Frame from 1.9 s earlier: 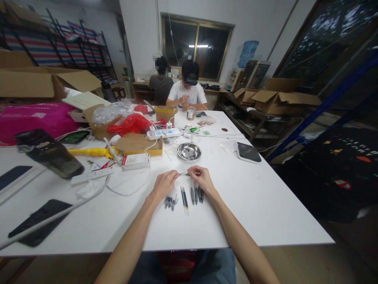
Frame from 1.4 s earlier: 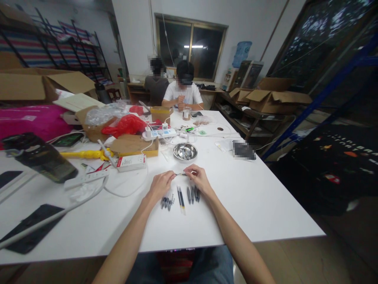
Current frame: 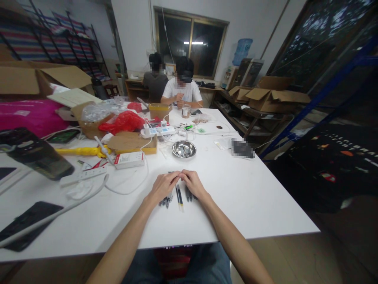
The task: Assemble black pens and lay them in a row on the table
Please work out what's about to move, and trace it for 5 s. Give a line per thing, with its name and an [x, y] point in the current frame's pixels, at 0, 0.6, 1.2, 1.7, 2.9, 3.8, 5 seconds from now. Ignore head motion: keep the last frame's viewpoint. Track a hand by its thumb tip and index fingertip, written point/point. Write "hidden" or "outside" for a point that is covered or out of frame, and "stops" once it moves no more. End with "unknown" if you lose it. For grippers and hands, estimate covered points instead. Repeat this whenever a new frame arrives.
black pen cap: hidden [197, 190] [207, 169] [190, 171] [182, 175] [186, 171] [186, 172]
left hand: [179, 177]/[182, 177] [179, 178]/[182, 177] [178, 177]/[181, 177] [178, 176]/[181, 176] [182, 181]/[185, 166] [177, 175]/[178, 174] [176, 175]/[174, 178]
right hand: [179, 173]/[181, 182] [197, 203]/[197, 177] [211, 160]/[202, 168] [193, 162]/[189, 169] [183, 170]/[183, 180] [190, 166]/[190, 174] [190, 169]/[191, 176]

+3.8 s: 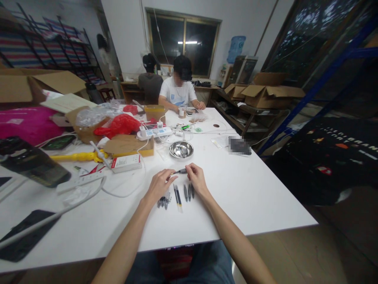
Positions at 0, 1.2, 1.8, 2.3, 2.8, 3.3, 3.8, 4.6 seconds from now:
clear pen barrel with black grip: [176, 173] [174, 174] [173, 173] [173, 174] [172, 176] [173, 180] stops
clear pen barrel with black grip: hidden hidden [159, 201] [159, 201] [159, 201] [160, 200] [160, 194] [161, 181]
black ink refill: [179, 196] [179, 196] [179, 196] [179, 196] [179, 196] [179, 196] [179, 198] [179, 178]
left hand: [175, 176]/[176, 175] [173, 175]/[172, 178] [169, 173]/[168, 175] [169, 173]/[168, 175] [161, 178]/[162, 180] [158, 190]/[160, 191] [161, 192]/[164, 188] [159, 183]/[165, 181]
right hand: [186, 166]/[187, 174] [187, 169]/[189, 176] [192, 168]/[191, 173] [192, 167]/[191, 172] [188, 174]/[187, 174] [176, 220]/[171, 186] [182, 220]/[173, 187] [177, 197]/[177, 165]

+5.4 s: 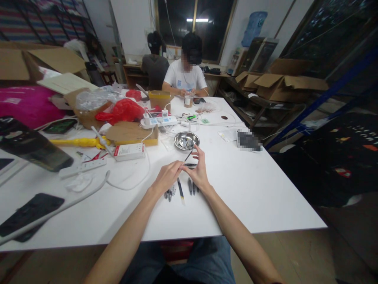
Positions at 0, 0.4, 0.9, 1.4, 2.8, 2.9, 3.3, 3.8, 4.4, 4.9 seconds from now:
black ink refill: [189, 155] [190, 155] [189, 156] [185, 163] hidden hidden hidden hidden hidden hidden
small silver pen tip: hidden hidden hidden hidden hidden [175, 191] [189, 166] [187, 167] [189, 166] [184, 168]
left hand: [181, 168]/[185, 166] [182, 168]/[185, 168] [182, 168]/[185, 166] [181, 167]/[183, 165] [174, 169]/[178, 171] [174, 169]/[178, 171] [175, 168]/[178, 172] [176, 169]/[179, 172] stops
right hand: [181, 164]/[195, 145] [183, 163]/[196, 145] [186, 163]/[193, 150] [191, 162]/[191, 152] [173, 195]/[173, 191] [174, 195]/[174, 191] [189, 166]/[189, 164] [187, 167]/[189, 165] [189, 165]/[190, 164] [186, 168]/[187, 167]

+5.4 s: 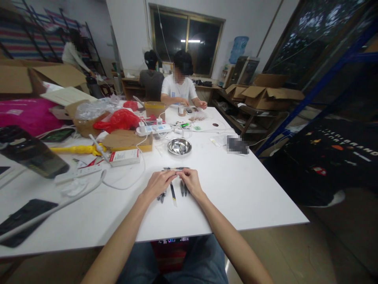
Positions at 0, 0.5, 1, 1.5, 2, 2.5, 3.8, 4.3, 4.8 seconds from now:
black pen cap: hidden hidden hidden [189, 186] [196, 168] [184, 166] [181, 167] stops
right hand: [177, 171]/[181, 179] [178, 171]/[179, 178] [179, 169]/[183, 180] [188, 195]/[188, 172] [201, 166]/[193, 167] [189, 159]/[183, 164] [186, 160]/[182, 164] [188, 160]/[182, 164] [185, 161]/[180, 165]

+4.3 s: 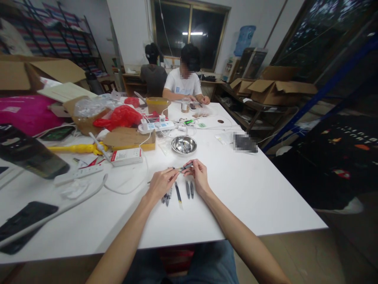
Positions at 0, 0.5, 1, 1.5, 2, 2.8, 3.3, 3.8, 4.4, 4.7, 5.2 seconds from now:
black pen cap: [188, 166] [187, 169] [184, 170] [180, 173] [184, 172] [188, 171] [186, 169] [182, 169] [188, 173] stops
clear pen barrel with black grip: [178, 171] [178, 171] [175, 171] [168, 173] [171, 172] [175, 169] [178, 169] [175, 170] [177, 173] stops
left hand: [178, 174]/[180, 174] [178, 174]/[179, 174] [175, 174]/[179, 170] [170, 180]/[180, 160] [174, 183]/[184, 160] [173, 171]/[173, 155] [177, 172]/[177, 173] [178, 171]/[177, 173] [175, 169]/[174, 171] stops
right hand: [194, 160]/[188, 165] [191, 161]/[186, 165] [187, 164]/[184, 166] [178, 173]/[176, 171] [182, 165]/[179, 168] [180, 168]/[179, 169] [185, 164]/[186, 171] [183, 167]/[180, 171] [185, 164]/[187, 173] [186, 163]/[187, 171] [188, 163]/[191, 173]

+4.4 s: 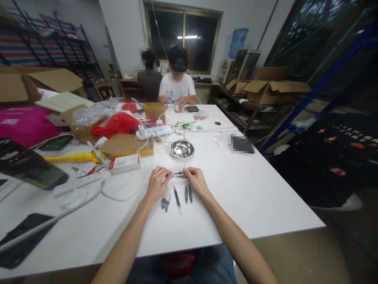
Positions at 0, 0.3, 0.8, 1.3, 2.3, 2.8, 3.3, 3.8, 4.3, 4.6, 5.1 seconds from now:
black pen cap: [181, 177] [181, 177] [181, 177] [181, 177] [181, 177] [189, 179] [183, 179] [185, 179] [187, 180] [187, 180] hidden
clear pen barrel with black grip: [164, 202] [164, 202] [164, 202] [164, 202] [164, 202] [164, 202] [164, 202] [164, 202] [164, 203] [162, 200] [160, 189]
left hand: [173, 174]/[173, 176] [173, 174]/[174, 174] [174, 175]/[174, 174] [173, 175]/[173, 178] [170, 177]/[172, 177] [172, 179]/[171, 178] [171, 176]/[167, 181] [168, 179]/[167, 187] [165, 189]/[162, 194] [164, 188]/[162, 191] [164, 187]/[166, 182]
right hand: [183, 169]/[185, 178] [184, 168]/[185, 176] [185, 167]/[189, 178] [184, 170]/[189, 178] [190, 176]/[187, 174] [186, 180]/[185, 180] [187, 178]/[185, 181] [175, 214]/[171, 185] [181, 223]/[170, 186] [180, 221]/[170, 187] [178, 213]/[169, 178]

